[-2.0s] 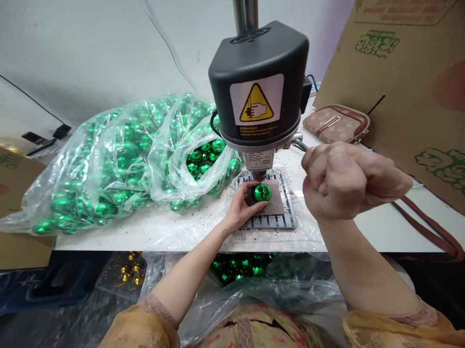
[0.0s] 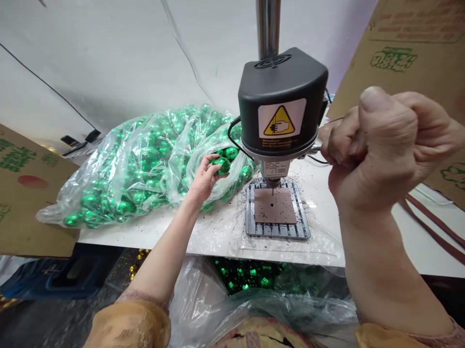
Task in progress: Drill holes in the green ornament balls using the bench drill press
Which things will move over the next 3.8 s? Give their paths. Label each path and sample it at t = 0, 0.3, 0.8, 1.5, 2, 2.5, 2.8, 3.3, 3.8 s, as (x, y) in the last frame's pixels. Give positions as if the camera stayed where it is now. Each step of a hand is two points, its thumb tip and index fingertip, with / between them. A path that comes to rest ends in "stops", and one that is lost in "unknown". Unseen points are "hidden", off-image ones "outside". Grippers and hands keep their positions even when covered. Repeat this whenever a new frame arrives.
shiny green ornament ball: (222, 165) (243, 185) (262, 188) (273, 194) (273, 198) stops
drill press feed lever: (318, 148) (318, 150) (324, 149) (327, 148) (325, 150) (323, 151) (319, 153) (318, 157) (317, 151)
left hand: (222, 162)/(219, 156) (240, 181)/(240, 173) (262, 189)/(257, 179) (275, 200)/(270, 184) (278, 207)/(270, 191) stops
right hand: (363, 96)/(358, 152) (364, 96)/(358, 153) (362, 99)/(365, 158) (371, 94)/(366, 157) (366, 101)/(367, 159) (360, 131)/(365, 178) (360, 154)/(366, 191) (336, 173)/(362, 201) (353, 124)/(362, 171)

